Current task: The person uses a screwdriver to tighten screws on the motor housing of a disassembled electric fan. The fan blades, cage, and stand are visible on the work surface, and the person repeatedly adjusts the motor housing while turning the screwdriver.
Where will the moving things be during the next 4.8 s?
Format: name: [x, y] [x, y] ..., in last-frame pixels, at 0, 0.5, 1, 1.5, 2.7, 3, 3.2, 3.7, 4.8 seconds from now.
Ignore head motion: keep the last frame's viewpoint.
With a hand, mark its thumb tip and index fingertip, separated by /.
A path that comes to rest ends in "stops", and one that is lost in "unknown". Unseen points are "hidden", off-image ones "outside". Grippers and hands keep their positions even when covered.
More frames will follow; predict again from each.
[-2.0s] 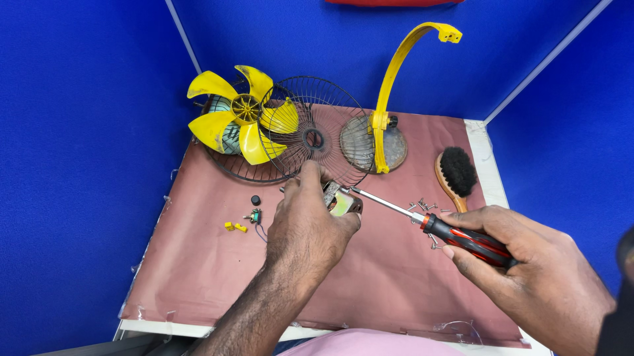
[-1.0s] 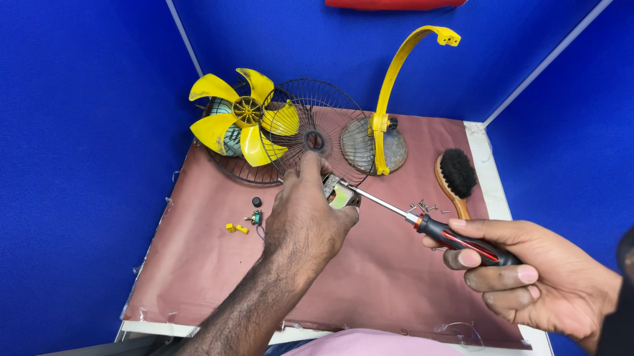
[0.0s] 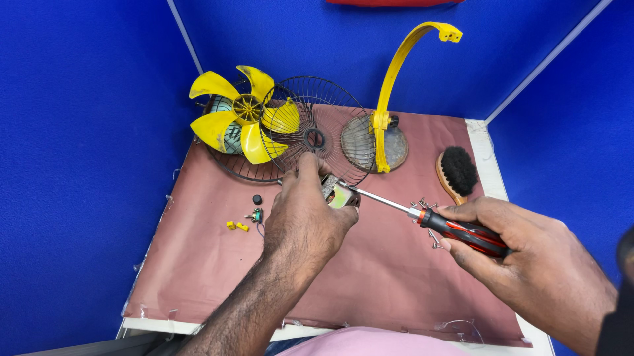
red and black screwdriver: [429, 219] [425, 224] [441, 224] [428, 219] [404, 220] [420, 212] [417, 215] [415, 216] [422, 217]
small metal fan motor: [337, 194] [337, 194] [334, 195] [333, 194] [322, 194] [326, 194] stops
left hand: [351, 216]/[322, 171] [352, 215]/[322, 167] [347, 215]/[318, 172] [347, 212]/[318, 169] [335, 213]/[306, 168] [340, 209]/[310, 170] [342, 210]/[312, 171] [343, 211]/[312, 170] [345, 208]/[314, 166]
right hand: [448, 244]/[447, 218] [466, 223]/[463, 249] [458, 248]/[461, 231] [446, 247]/[446, 219] [442, 217]/[426, 235] [439, 239]/[447, 221] [440, 243]/[435, 219] [433, 241]/[434, 221] [442, 236]/[446, 232]

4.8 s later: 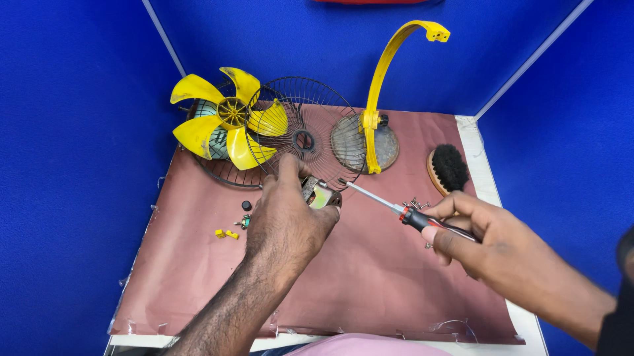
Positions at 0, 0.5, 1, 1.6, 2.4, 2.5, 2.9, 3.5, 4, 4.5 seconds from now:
right hand: [432, 236]/[436, 232] [418, 241]/[421, 221] [438, 216]/[419, 236] [424, 245]/[422, 220] [442, 218]/[417, 240] [441, 216]/[420, 242] [427, 242]/[434, 222] [430, 244]/[430, 218] [439, 220]/[431, 249] [427, 240]/[431, 215]

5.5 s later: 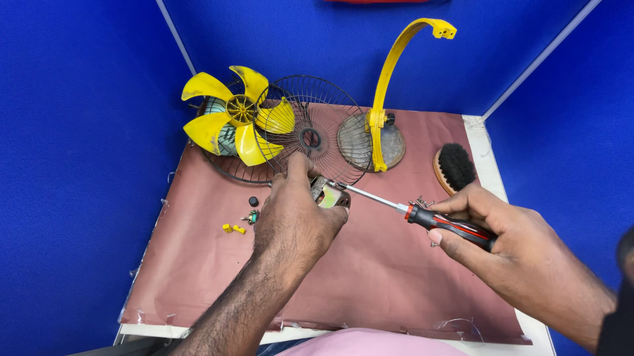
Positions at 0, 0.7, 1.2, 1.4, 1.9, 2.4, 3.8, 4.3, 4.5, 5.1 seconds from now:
red and black screwdriver: [417, 215] [413, 216] [415, 222] [418, 219] [414, 218] [413, 218] [421, 227] stops
right hand: [438, 240]/[438, 219] [438, 241]/[442, 225] [452, 216]/[447, 245] [440, 232]/[445, 235] [430, 238]/[441, 226] [429, 238]/[440, 226] [446, 242]/[452, 256] [447, 257]/[442, 233] stops

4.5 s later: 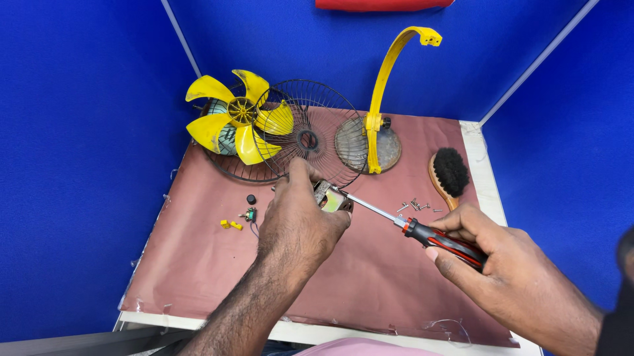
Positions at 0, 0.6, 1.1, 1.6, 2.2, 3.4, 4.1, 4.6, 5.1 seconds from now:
red and black screwdriver: [414, 228] [415, 225] [417, 228] [423, 227] [421, 226] [410, 235] [387, 231] [387, 226] [387, 220]
small metal fan motor: [330, 199] [329, 199] [334, 199] [339, 198] [336, 198] [322, 199] [306, 197] stops
left hand: [344, 217]/[312, 176] [344, 219]/[312, 180] [348, 218]/[315, 177] [353, 217]/[320, 177] [351, 217]/[317, 176] [336, 221]/[304, 178] [318, 216]/[290, 176] stops
right hand: [435, 258]/[434, 235] [438, 256]/[439, 234] [438, 259]/[438, 239] [444, 255]/[443, 235] [441, 253]/[445, 234] [448, 241]/[436, 268] [401, 260]/[412, 243] [405, 257]/[414, 238] [404, 249]/[413, 227]

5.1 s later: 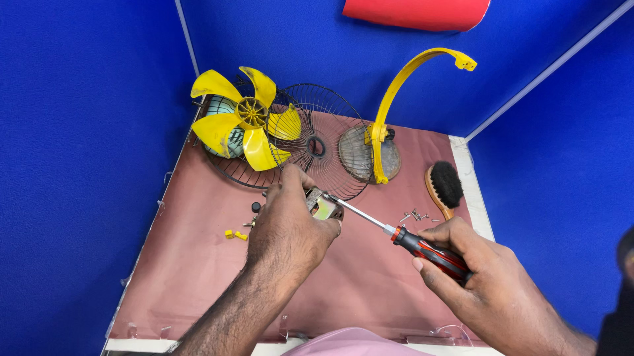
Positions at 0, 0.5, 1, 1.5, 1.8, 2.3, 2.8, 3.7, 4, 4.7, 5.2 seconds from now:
red and black screwdriver: [402, 236] [404, 237] [406, 238] [401, 246] [401, 248] [395, 251] [398, 247] [393, 242] [392, 243] [394, 245] [392, 249]
right hand: [421, 267]/[428, 245] [424, 268]/[432, 247] [427, 268]/[434, 248] [438, 245]/[425, 265] [420, 275]/[423, 261] [413, 285]/[427, 267] [436, 251]/[424, 274] [417, 276]/[428, 258] [407, 266]/[412, 254] [429, 251]/[409, 274] [412, 275]/[419, 276]

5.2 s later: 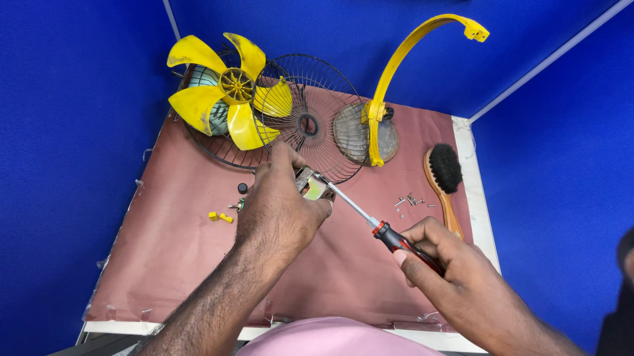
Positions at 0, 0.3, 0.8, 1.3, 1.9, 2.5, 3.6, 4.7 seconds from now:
red and black screwdriver: [384, 232] [389, 230] [391, 225] [394, 223] [389, 234] [396, 225] [392, 229] [389, 234]
right hand: [404, 259]/[411, 261] [426, 238]/[405, 264] [409, 255]/[421, 248] [412, 249]/[413, 237] [413, 256]/[417, 275] [419, 258]/[427, 238] [413, 264]/[426, 244] [407, 270]/[421, 256]

